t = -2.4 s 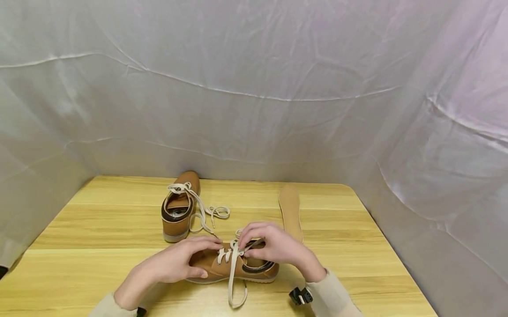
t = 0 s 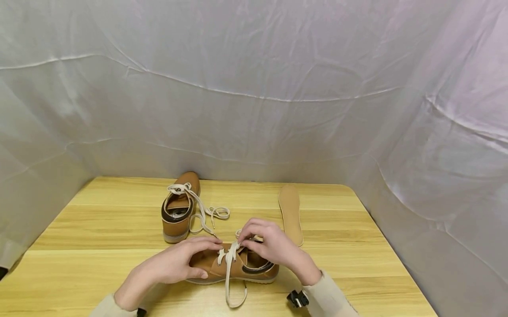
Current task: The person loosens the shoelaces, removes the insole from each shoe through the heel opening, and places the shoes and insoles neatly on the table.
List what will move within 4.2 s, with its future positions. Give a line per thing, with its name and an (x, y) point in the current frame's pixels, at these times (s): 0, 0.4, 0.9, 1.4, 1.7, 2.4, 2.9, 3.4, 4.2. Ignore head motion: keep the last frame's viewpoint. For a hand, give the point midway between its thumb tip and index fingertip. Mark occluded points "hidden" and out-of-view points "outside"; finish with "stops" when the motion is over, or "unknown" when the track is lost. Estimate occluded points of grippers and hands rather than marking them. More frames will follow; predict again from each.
right hand: (242, 244) (245, 233) (247, 231) (240, 243) (242, 245) (250, 227) (250, 224) (242, 240) (246, 234)

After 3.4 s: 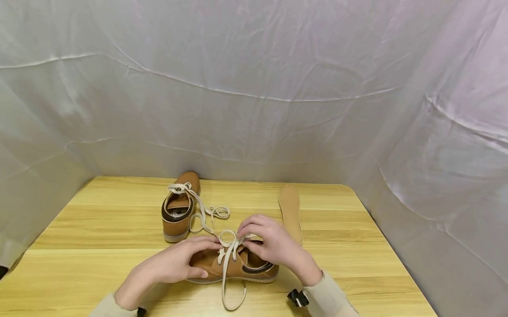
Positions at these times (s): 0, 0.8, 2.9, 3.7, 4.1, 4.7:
cream shoelace: (233, 247) (234, 246) (233, 249) (236, 246) (241, 243) (245, 240)
right hand: (242, 240) (246, 234) (244, 246) (251, 236) (261, 226) (274, 217)

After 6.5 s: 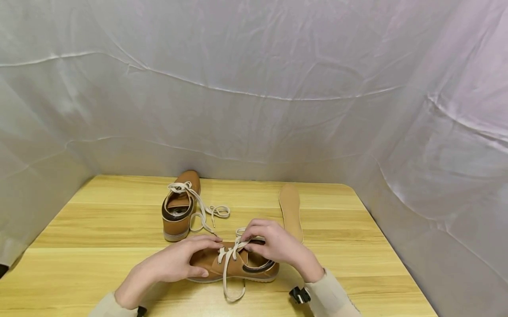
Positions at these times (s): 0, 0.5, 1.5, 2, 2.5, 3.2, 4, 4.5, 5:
cream shoelace: (237, 247) (237, 247) (244, 241) (246, 239) (246, 239) (244, 239) (237, 246) stops
right hand: (244, 245) (247, 241) (267, 222) (277, 214) (278, 219) (270, 223) (247, 243) stops

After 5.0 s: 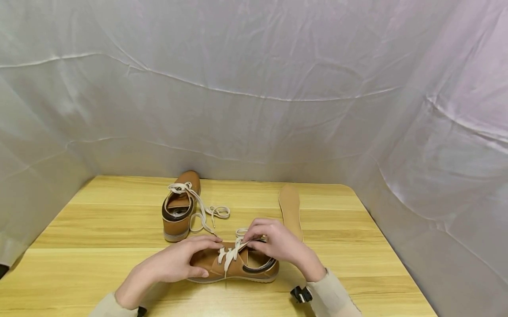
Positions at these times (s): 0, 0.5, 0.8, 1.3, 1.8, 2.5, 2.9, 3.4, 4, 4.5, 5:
brown leather shoe: (232, 265) (232, 264) (232, 264) (233, 264) (233, 264) (232, 264) (232, 263) (242, 262) (255, 259) (251, 249) (239, 234)
cream shoelace: (237, 247) (239, 244) (241, 242) (247, 239) (252, 235) (248, 240) stops
right hand: (248, 244) (252, 238) (255, 234) (265, 226) (273, 206) (258, 220) (251, 240) (261, 245) (278, 251) (265, 246) (251, 230)

